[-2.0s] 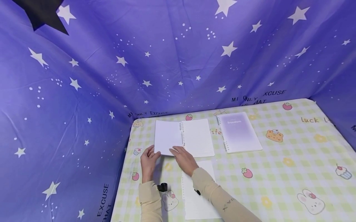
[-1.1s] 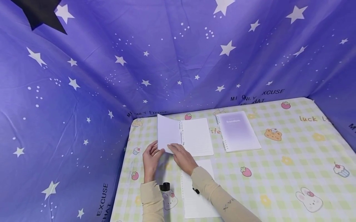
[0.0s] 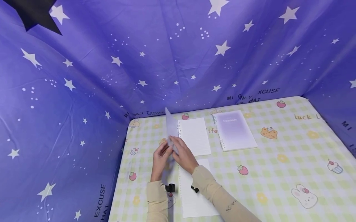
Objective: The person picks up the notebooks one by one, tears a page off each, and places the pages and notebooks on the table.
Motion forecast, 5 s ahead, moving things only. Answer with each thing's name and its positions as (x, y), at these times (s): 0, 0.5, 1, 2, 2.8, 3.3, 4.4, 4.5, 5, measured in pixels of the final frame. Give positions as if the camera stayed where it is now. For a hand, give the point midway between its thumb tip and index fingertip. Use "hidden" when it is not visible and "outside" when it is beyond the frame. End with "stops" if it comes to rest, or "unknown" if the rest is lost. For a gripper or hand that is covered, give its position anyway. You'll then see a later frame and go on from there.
left hand: (174, 144) (181, 145) (187, 147) (192, 149) (195, 153) (196, 154) (200, 152) (201, 152) (212, 150)
right hand: (176, 144) (181, 140) (186, 138) (196, 139) (206, 142) (208, 145) (210, 146) (211, 145) (221, 141)

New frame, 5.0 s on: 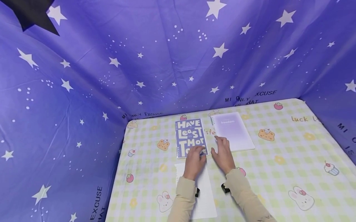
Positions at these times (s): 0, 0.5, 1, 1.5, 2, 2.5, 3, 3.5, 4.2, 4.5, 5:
left hand: (210, 152) (221, 152) (230, 149) (235, 146) (235, 146) (235, 144) stops
right hand: (219, 143) (234, 141) (248, 140) (251, 141) (252, 141) (252, 139) (253, 138) (254, 137) (252, 135) (250, 134) (246, 133)

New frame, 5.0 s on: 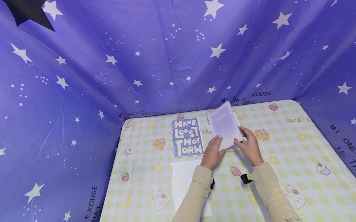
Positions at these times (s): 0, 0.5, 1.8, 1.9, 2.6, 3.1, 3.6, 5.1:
lavender gradient spiral notebook: (226, 128) (223, 127) (221, 130) (221, 130) (217, 131) (215, 131) stops
left hand: (229, 143) (227, 143) (216, 131) (214, 130) (198, 130) (196, 136) (194, 140) (192, 147)
right hand: (242, 133) (235, 133) (219, 141) (218, 142) (215, 146) (214, 148) stops

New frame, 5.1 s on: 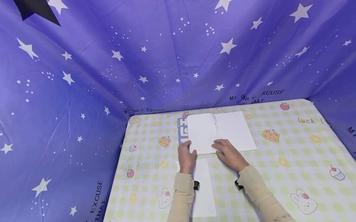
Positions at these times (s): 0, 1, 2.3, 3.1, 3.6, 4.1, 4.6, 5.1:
left hand: (198, 146) (225, 148) unknown
right hand: (219, 149) (234, 123) (238, 116) (235, 125) (232, 132) (231, 135) (231, 137) (231, 140)

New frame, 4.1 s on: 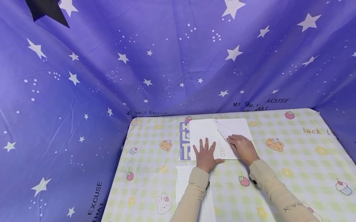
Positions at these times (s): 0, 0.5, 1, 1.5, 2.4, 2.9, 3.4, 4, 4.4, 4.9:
white notebook page: (233, 134) (234, 134) (233, 137) (234, 142) (236, 150) (239, 158) (239, 163) (238, 168) (239, 173) (241, 178)
right hand: (234, 141) (234, 144) (233, 147) (236, 155) (245, 162) (255, 173) (256, 179) (252, 187) (255, 191) (256, 195)

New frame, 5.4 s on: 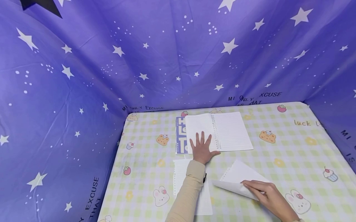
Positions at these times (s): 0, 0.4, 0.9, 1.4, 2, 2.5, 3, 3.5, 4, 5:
white notebook page: (240, 178) (242, 172) (239, 166) (243, 166) (244, 168) (242, 174) (242, 178) (243, 180) (243, 182) (236, 183)
left hand: (220, 144) (222, 144) (225, 156) (227, 158) (230, 164) (229, 171) (231, 176) (230, 176) (230, 175) (205, 151)
right hand: (250, 187) (251, 182) (255, 173) (260, 166) (263, 156) (260, 152) (255, 155) (254, 157) (253, 158) (226, 149)

